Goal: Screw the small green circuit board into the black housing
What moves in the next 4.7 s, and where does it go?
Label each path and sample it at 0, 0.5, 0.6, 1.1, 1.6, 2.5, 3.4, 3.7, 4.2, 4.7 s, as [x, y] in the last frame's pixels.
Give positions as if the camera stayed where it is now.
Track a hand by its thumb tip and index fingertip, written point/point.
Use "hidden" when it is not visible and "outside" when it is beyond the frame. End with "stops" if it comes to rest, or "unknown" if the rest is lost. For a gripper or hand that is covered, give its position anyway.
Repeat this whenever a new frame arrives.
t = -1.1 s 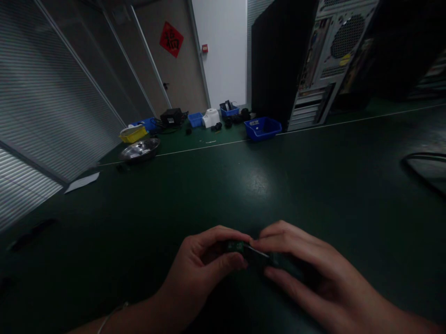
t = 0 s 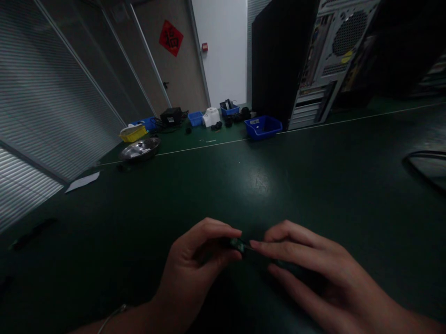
green-handled screwdriver: [280, 263] [280, 265] [279, 265] [285, 254] [282, 259] [281, 269] [289, 252] [291, 249] [296, 249] [287, 262]
small black housing: [233, 245] [240, 255] [239, 252] [257, 303] [257, 298] [245, 284] [257, 279] [253, 270] [253, 268] [256, 272]
small green circuit board: [237, 245] [245, 252] [244, 251] [254, 268] [263, 286] hidden hidden [268, 253] [271, 260] [269, 272]
left hand: [240, 251]/[240, 239] [243, 262]/[242, 254] [246, 261]/[242, 252] [261, 302]/[272, 304] [257, 293]/[259, 283] [253, 306]/[258, 266] [259, 311]/[267, 263] [254, 294]/[259, 255] [256, 294]/[256, 254] [270, 313]/[254, 247]
right hand: [275, 269]/[246, 250] [273, 268]/[244, 249] [271, 267]/[244, 247] [277, 260]/[255, 240] [277, 269]/[255, 257] [282, 279]/[265, 267] [273, 261]/[259, 248] [279, 259]/[258, 241] [274, 269]/[266, 252] [276, 284]/[259, 251]

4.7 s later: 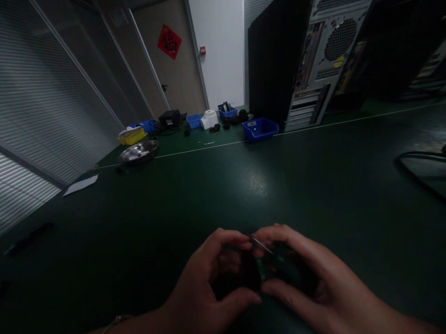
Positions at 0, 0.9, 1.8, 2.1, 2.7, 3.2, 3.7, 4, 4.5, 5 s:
green-handled screwdriver: [278, 260] [277, 275] [278, 266] [280, 267] [282, 269] [287, 266] [284, 263] [286, 263] [283, 262] [280, 252]
small green circuit board: [261, 270] hidden [258, 274] hidden hidden hidden [261, 277] [260, 275] [259, 277] [249, 270]
left hand: [262, 308]/[248, 247] [258, 276]/[247, 243] [260, 287]/[247, 238] [259, 283]/[247, 237] [259, 282]/[245, 236] [257, 280]/[244, 235] [257, 280]/[244, 235] [258, 281]/[245, 236] [260, 282]/[247, 237] [259, 281]/[256, 247]
right hand: [269, 281]/[253, 250] [273, 282]/[243, 256] [267, 277]/[257, 272] [267, 276]/[259, 276] [269, 278]/[262, 285] [270, 270]/[269, 282] [265, 272]/[263, 275] [266, 269]/[265, 274] [265, 269]/[265, 277] [260, 257]/[262, 264]

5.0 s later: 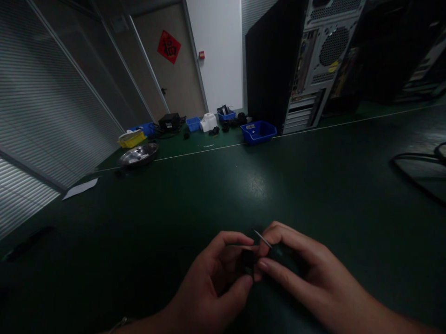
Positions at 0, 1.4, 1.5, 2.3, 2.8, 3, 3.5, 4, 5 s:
green-handled screwdriver: [277, 252] [272, 254] [271, 262] [273, 264] [273, 263] [275, 262] [276, 257] [275, 262] [275, 258]
small black housing: [247, 263] [235, 246] [234, 247] [239, 249] [237, 245] [230, 237] [232, 240] [236, 246] [235, 247]
small green circuit board: [249, 270] hidden hidden hidden hidden hidden hidden [242, 247] [233, 245]
left hand: [258, 280]/[255, 249] [238, 250]/[238, 241] [240, 251]/[239, 242] [244, 249]/[248, 246] [241, 252]/[237, 239] [234, 240]/[233, 227] [240, 249]/[235, 230] [237, 252]/[247, 236] [239, 248]/[238, 245]
right hand: [259, 257]/[261, 264] [267, 268]/[249, 246] [267, 273]/[244, 254] [272, 271]/[242, 256] [269, 274]/[244, 258] [270, 273]/[247, 254] [273, 270]/[251, 249] [271, 269]/[243, 251] [273, 268]/[248, 248]

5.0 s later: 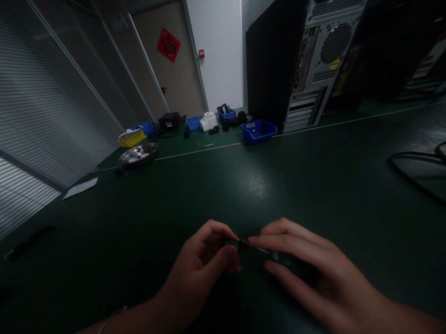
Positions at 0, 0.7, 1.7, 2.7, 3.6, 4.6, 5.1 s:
green-handled screwdriver: [275, 256] [275, 254] [275, 255] [277, 250] [279, 277] [282, 259] [287, 247]
small black housing: [234, 245] [229, 272] [233, 248] hidden [245, 265] [237, 285] [241, 301]
small green circuit board: [232, 243] hidden [238, 244] hidden [257, 281] [257, 268] [268, 260]
left hand: [238, 246]/[237, 243] [252, 284]/[245, 262] [243, 257]/[236, 241] [239, 272]/[257, 253] [235, 282]/[254, 251] outside/[246, 264] outside/[247, 276]
right hand: [272, 266]/[247, 247] [269, 265]/[257, 257] [271, 264]/[250, 255] [268, 251]/[253, 245] [269, 288]/[253, 279] [265, 269]/[260, 253] [277, 276]/[269, 247]

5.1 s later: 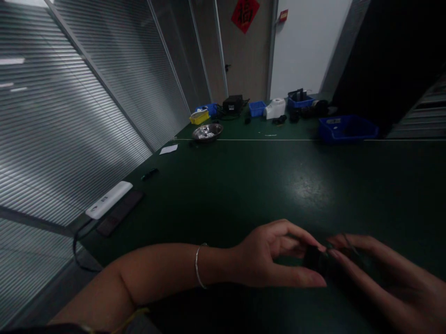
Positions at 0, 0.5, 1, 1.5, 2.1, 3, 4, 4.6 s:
green-handled screwdriver: [355, 253] [369, 263] [390, 279] [401, 279] [435, 257] [432, 268] outside outside
small black housing: [314, 260] [314, 259] [323, 269] [330, 277] [342, 252] [341, 236] [325, 222] [325, 224]
left hand: [318, 293]/[323, 250] [319, 292]/[322, 249] [328, 290]/[326, 253] [339, 298]/[334, 265] [364, 287]/[350, 236] [357, 262]/[346, 227] [339, 241]/[329, 216] [342, 243]/[330, 216]

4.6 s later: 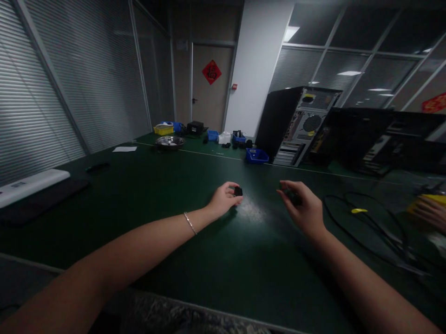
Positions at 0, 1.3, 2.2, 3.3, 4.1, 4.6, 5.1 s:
green-handled screwdriver: [291, 195] [322, 197] [264, 201] [257, 195] [255, 197] [254, 203] [255, 202]
small black housing: [238, 192] [240, 191] [246, 200] [244, 194] [243, 195] [243, 200] [245, 200]
small green circuit board: hidden [302, 188] [252, 199] [248, 192] [248, 196] [248, 198] [248, 200]
left hand: [244, 199]/[241, 188] [245, 198]/[242, 187] [252, 208]/[249, 196] [249, 202]/[246, 190] [248, 205]/[245, 193] [249, 210]/[247, 195] [250, 212]/[248, 197]
right hand: [280, 193]/[280, 184] [301, 193]/[303, 187] [252, 202]/[251, 198] [248, 196]/[248, 192] [248, 200]/[245, 194] [249, 205]/[246, 197] [249, 204]/[247, 197]

